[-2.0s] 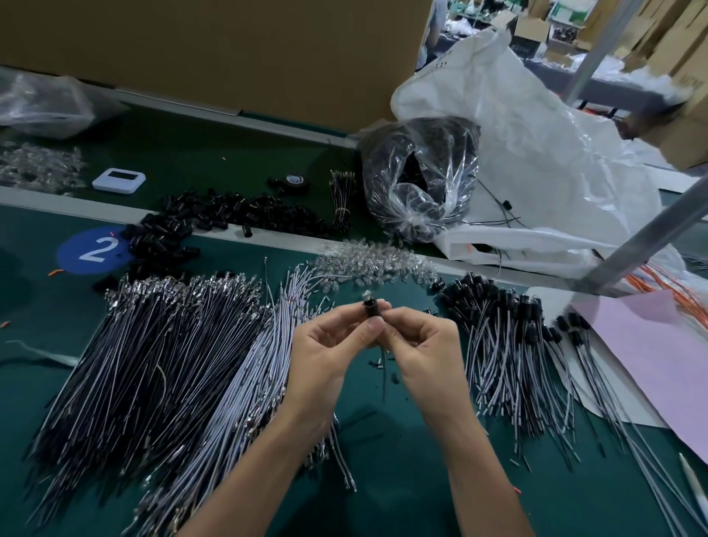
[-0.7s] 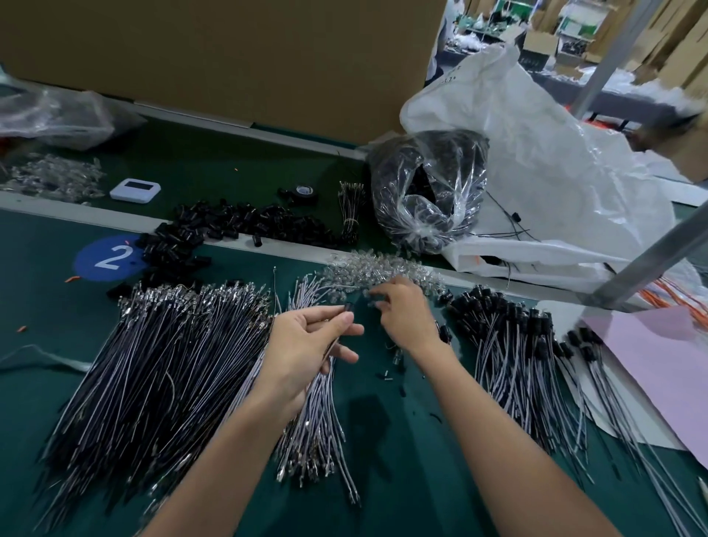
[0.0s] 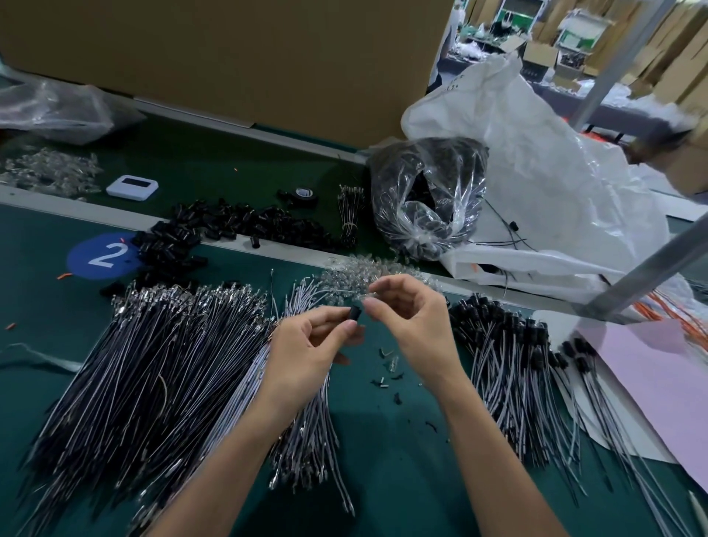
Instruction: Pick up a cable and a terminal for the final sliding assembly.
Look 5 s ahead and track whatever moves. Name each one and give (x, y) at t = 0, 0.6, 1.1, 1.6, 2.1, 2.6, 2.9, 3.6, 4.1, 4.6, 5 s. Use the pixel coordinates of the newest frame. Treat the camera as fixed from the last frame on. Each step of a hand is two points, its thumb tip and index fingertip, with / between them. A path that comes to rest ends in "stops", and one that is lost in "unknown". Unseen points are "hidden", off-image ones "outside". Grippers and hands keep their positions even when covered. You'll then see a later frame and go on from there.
black socket with two wire leads: (353, 314) (347, 317) (349, 313) (362, 312) (395, 310) (522, 333) (587, 346) stops
small clear plastic insert: (366, 296) (356, 310) (356, 309) hidden hidden hidden hidden hidden hidden hidden hidden
black wire with metal terminal: hidden hidden hidden hidden hidden hidden hidden (302, 281) (358, 320) (376, 312) (406, 306)
grey wire with metal terminal: hidden hidden hidden hidden hidden hidden hidden (352, 353) (371, 322) (384, 326) (409, 306)
left hand: (354, 324)/(357, 310) (350, 326)/(353, 308) (348, 320)/(356, 303) (355, 315)/(368, 304) (370, 317)/(373, 300) (292, 330)/(284, 327) (252, 332)/(237, 307) (302, 283)/(310, 279) (345, 305)/(359, 302) (370, 325)/(391, 328) (355, 305)/(368, 312)
right hand: (362, 302)/(367, 291) (360, 313)/(359, 303) (362, 310)/(355, 301) (369, 314)/(366, 293) (401, 309)/(392, 302) (532, 311)/(557, 281) (330, 357)/(339, 363) (348, 311)/(342, 306) (364, 325)/(368, 310) (380, 309)/(375, 302) (401, 289)/(401, 286)

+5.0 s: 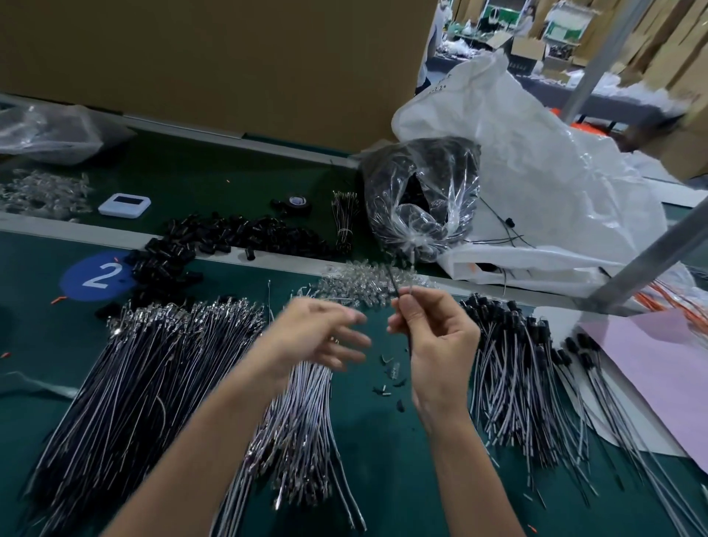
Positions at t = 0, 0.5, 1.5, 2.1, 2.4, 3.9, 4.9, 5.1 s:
black wire with metal terminal: (403, 313) (400, 309) (387, 323) (389, 322) (387, 318) (372, 312) (368, 316) (342, 304)
grey wire with metal terminal: (406, 313) (404, 305) (393, 319) (397, 320) (388, 316) (378, 312) (369, 314) (342, 298)
black cylindrical socket: hidden hidden (338, 284) (346, 293) (374, 306) (359, 300) (372, 320) (390, 330)
left hand: (353, 314)/(366, 320) (242, 255)/(248, 255) (332, 287)/(331, 277) (342, 297)/(339, 284) (369, 310)/(367, 295) (350, 295)/(348, 287) (361, 302)/(370, 301) (300, 275)/(310, 271)
right hand: (397, 297)/(397, 294) (402, 310)/(400, 302) (387, 321)/(386, 316) (389, 320)/(389, 314) (381, 316)/(380, 309) (383, 314)/(378, 317) (365, 327)/(372, 316) (378, 335)/(389, 330)

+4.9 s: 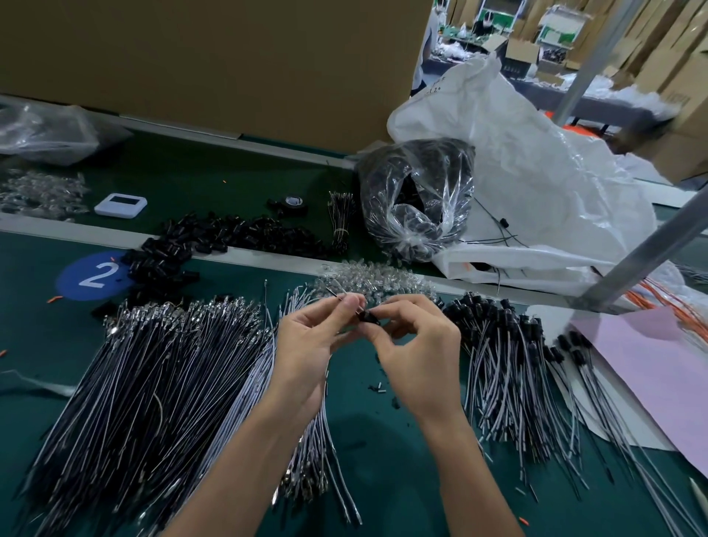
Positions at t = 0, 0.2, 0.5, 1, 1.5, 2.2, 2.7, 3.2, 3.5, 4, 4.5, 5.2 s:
black wire with metal terminal: (363, 313) (337, 301) (343, 297) (427, 338) (377, 329) (380, 333) (386, 344) (387, 345) (385, 343) (385, 350) (385, 352) (367, 351)
grey wire with metal terminal: (364, 311) (337, 296) (343, 291) (429, 337) (380, 329) (382, 333) (388, 344) (389, 345) (387, 343) (387, 350) (387, 352) (370, 351)
black cylindrical socket: (367, 317) (385, 327) (401, 304) (428, 277) (363, 281) (371, 290) (371, 302) (371, 300) (369, 299) (368, 305) (367, 307) (360, 293)
left hand: (356, 299)/(365, 298) (296, 273)/(306, 269) (295, 280)/(300, 279) (372, 304)/(376, 278) (374, 292)/(376, 272) (375, 294)/(380, 282) (367, 290)/(372, 278) (363, 290)/(373, 280) (360, 289)/(370, 278) (362, 289)/(371, 283) (362, 292)/(370, 279) (373, 307)/(380, 291)
right hand: (360, 324)/(368, 313) (373, 332)/(384, 327) (391, 312)/(400, 299) (428, 279)/(444, 251) (384, 308)/(363, 306) (374, 315)/(370, 310) (371, 317)/(375, 319) (372, 316)/(377, 320) (373, 316)/(375, 318) (368, 320)/(359, 314) (368, 320)/(360, 315) (359, 324)/(355, 317)

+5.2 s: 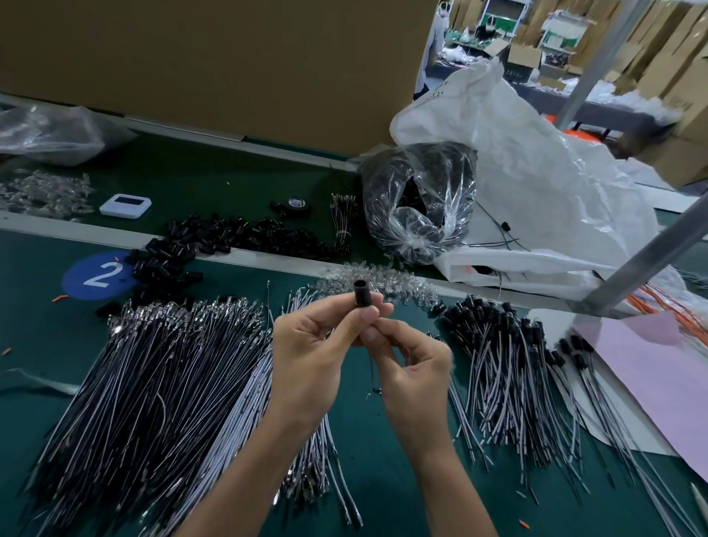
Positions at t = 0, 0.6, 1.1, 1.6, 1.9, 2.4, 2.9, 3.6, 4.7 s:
black wire with metal terminal: (370, 352) (327, 339) (333, 355) hidden hidden hidden hidden hidden hidden
grey wire with metal terminal: (372, 352) (329, 339) (335, 355) hidden hidden hidden hidden hidden hidden
black cylindrical socket: (363, 295) (334, 296) (342, 313) (353, 314) (357, 312) (360, 326) (374, 340) (581, 341) (570, 342)
small clear plastic insert: hidden hidden (407, 298) (373, 294) (361, 303) (368, 321) hidden hidden hidden
left hand: (376, 308)/(383, 293) (343, 302)/(338, 290) (347, 322)/(344, 311) (362, 327)/(359, 315) (366, 326)/(363, 311) (357, 339)/(368, 325) (377, 352)/(385, 342) (286, 342)/(287, 330) (268, 356)/(261, 365)
right hand: (361, 326)/(357, 319) (403, 303)/(393, 298) (412, 298)/(410, 298) (374, 300)/(372, 290) (367, 307)/(362, 298) (372, 320)/(368, 311) (380, 339)/(375, 323) (586, 333)/(563, 333) (307, 357)/(300, 363)

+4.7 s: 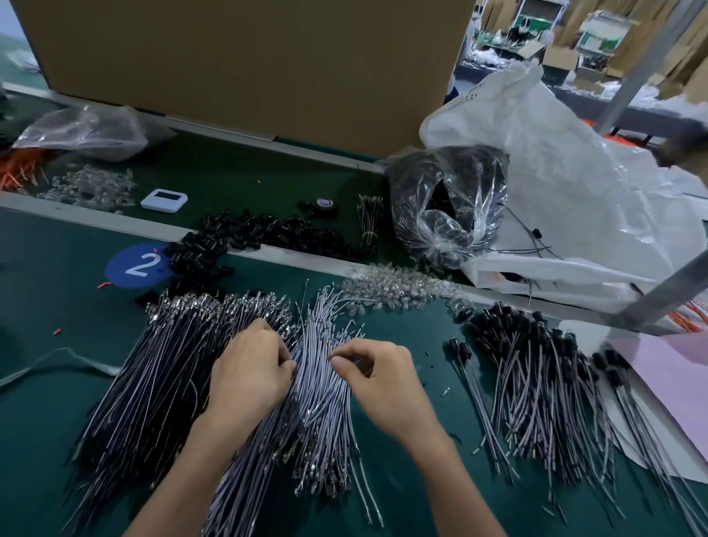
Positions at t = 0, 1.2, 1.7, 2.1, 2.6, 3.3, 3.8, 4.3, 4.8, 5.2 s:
grey wire with metal terminal: hidden (344, 303) (372, 304) (404, 302) hidden hidden hidden hidden hidden hidden
grey wire with metal terminal: hidden hidden hidden hidden hidden (350, 369) (425, 328) (394, 346) (368, 345) (435, 348)
black wire with metal terminal: hidden hidden hidden hidden hidden hidden hidden (326, 354) (371, 383) (433, 367)
left hand: (295, 351)/(288, 359) (290, 327)/(297, 329) (280, 325)/(275, 329) (323, 418)/(327, 406) (306, 417)/(315, 372) (252, 364)/(237, 353) (246, 352)/(244, 336) (291, 375)/(321, 345) (354, 383)/(375, 380) (321, 254)/(344, 243)
right hand: (334, 355)/(327, 360) (333, 325)/(322, 321) (357, 326)/(346, 329) (387, 312)/(378, 315) (353, 360)/(365, 370) (340, 359)/(351, 378) (426, 313)/(417, 324) (387, 315)/(381, 324) (360, 337)/(355, 344) (422, 341)/(422, 342)

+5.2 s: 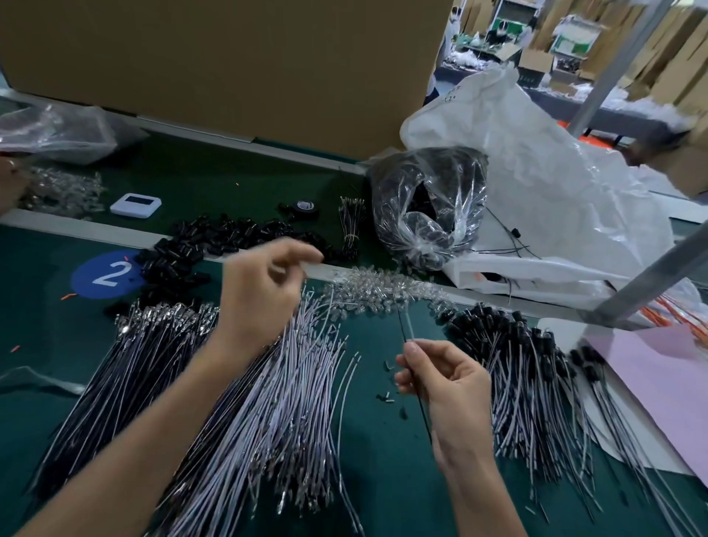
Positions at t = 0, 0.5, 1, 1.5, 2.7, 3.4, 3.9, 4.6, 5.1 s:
grey wire with metal terminal: (416, 354) (352, 379) (362, 381) (379, 378) (408, 327) (420, 328) (415, 327) (391, 339) (389, 352)
black wire with metal terminal: (415, 374) (349, 384) (359, 385) (376, 382) (400, 336) (413, 336) (407, 336) (387, 336) (385, 333)
black cylindrical socket: hidden hidden hidden hidden (350, 310) (363, 324) (374, 334) (369, 331) (354, 321)
left hand: (299, 261)/(322, 249) (293, 259)/(303, 245) (275, 258)/(283, 258) (280, 249)/(282, 242) (350, 315)/(356, 292) (365, 334)/(370, 308) (379, 342)/(382, 323) (362, 327)/(367, 316) (345, 327)/(348, 306)
right hand: (403, 348)/(403, 349) (346, 387)/(345, 388) (356, 389)/(356, 389) (372, 387)/(370, 386) (400, 331)/(398, 339) (410, 330)/(409, 338) (406, 331)/(405, 337) (384, 337)/(385, 333) (386, 357)/(387, 355)

